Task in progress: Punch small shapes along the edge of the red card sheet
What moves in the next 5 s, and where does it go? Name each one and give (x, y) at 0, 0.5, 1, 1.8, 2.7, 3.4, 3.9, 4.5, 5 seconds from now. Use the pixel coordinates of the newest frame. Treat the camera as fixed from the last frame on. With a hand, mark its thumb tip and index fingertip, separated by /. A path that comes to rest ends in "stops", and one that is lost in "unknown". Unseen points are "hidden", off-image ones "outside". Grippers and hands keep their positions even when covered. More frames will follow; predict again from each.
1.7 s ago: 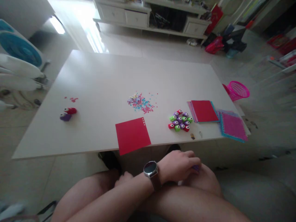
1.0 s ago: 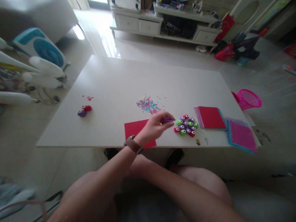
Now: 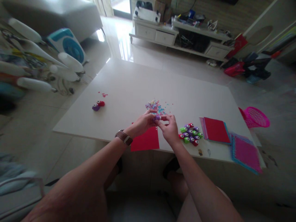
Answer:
purple craft punch: (158, 118) (165, 120) (161, 127) (160, 129) (159, 132) (158, 132) (157, 132) (158, 131) (164, 128)
left hand: (156, 117)/(157, 112) (147, 129)/(150, 121) (147, 134)/(146, 125) (142, 126)/(149, 121) (143, 127)/(150, 120) (148, 135)/(148, 130) (154, 136)/(148, 131) (156, 131)/(149, 129) (148, 133)/(148, 130)
right hand: (156, 118)/(159, 119) (160, 121)/(164, 119) (162, 129)/(160, 127) (162, 131)/(160, 131) (160, 134)/(157, 133) (156, 132)/(157, 133) (155, 132)/(155, 132) (154, 133)/(156, 132) (164, 131)/(162, 129)

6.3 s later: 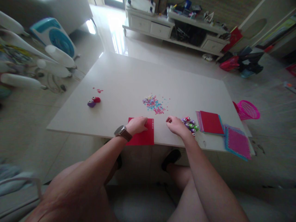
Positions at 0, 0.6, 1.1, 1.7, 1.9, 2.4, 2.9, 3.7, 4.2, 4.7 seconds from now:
purple craft punch: (92, 104) (92, 104) (92, 104) (111, 110) (126, 111) (158, 119) (159, 120) (157, 125) (157, 127) (156, 127)
left hand: (145, 129)/(144, 126) (145, 129)/(144, 126) (121, 106)/(117, 99) (111, 116)/(112, 112) (129, 116)/(129, 113) (158, 121)/(156, 115) (139, 129)/(142, 118) (139, 124)/(143, 119) (140, 124)/(144, 118) (147, 130)/(146, 125)
right hand: (168, 123)/(165, 123) (167, 124)/(166, 125) (171, 123)/(173, 122) (167, 121)/(168, 121) (163, 121)/(162, 119) (154, 121)/(153, 118) (159, 122)/(157, 120) (158, 127)/(158, 126) (157, 128)/(157, 128) (156, 127)/(156, 127)

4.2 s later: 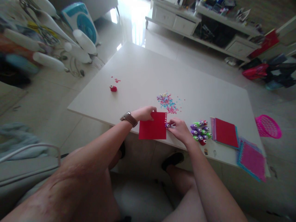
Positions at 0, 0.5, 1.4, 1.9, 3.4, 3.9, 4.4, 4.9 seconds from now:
left hand: (151, 120)/(156, 115) (157, 127)/(157, 122) (159, 129)/(158, 123) (169, 125)/(159, 121) (157, 127)/(157, 123) stops
right hand: (168, 127)/(168, 127) (167, 126)/(167, 126) (165, 126)/(165, 126) (164, 127)/(167, 126) (185, 126)/(181, 122) (179, 124)/(175, 118) (175, 124)/(171, 118) (173, 124)/(170, 114)

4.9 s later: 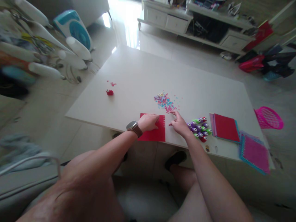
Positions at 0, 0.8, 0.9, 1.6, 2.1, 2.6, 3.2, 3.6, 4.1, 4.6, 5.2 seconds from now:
red craft punch: (110, 93) hidden hidden (162, 108) (172, 113) (170, 117) (168, 124) stops
left hand: (157, 127)/(157, 123) (118, 102)/(114, 92) unknown
right hand: (172, 123)/(169, 113) (169, 120)/(165, 115) (170, 119)/(166, 114) (166, 118)/(168, 114) (167, 115)/(169, 112) (170, 119)/(168, 116) (169, 127)/(167, 125) (169, 127)/(166, 125) stops

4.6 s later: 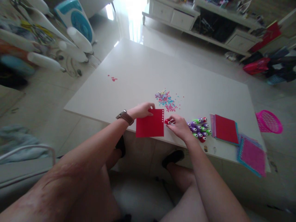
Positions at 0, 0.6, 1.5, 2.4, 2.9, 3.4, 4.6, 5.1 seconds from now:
right hand: (167, 124)/(167, 123) (167, 125)/(168, 123) (166, 124)/(168, 123) (169, 124)/(170, 122) (169, 119)/(174, 116) (169, 116)/(171, 115) (165, 122)/(168, 118) (164, 122)/(168, 119)

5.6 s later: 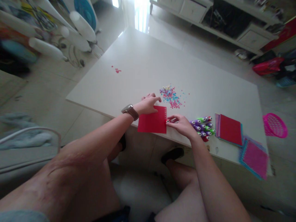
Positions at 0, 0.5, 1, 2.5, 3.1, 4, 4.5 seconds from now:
left hand: (155, 111)/(159, 104) (158, 122)/(157, 116) (158, 122)/(157, 116) (169, 121)/(159, 114) (156, 123)/(157, 116) stops
right hand: (165, 123)/(166, 121) (166, 121)/(167, 121) (165, 119)/(166, 119) (165, 122)/(167, 119) (170, 121)/(170, 116) (173, 121)/(170, 119) (173, 117)/(171, 114)

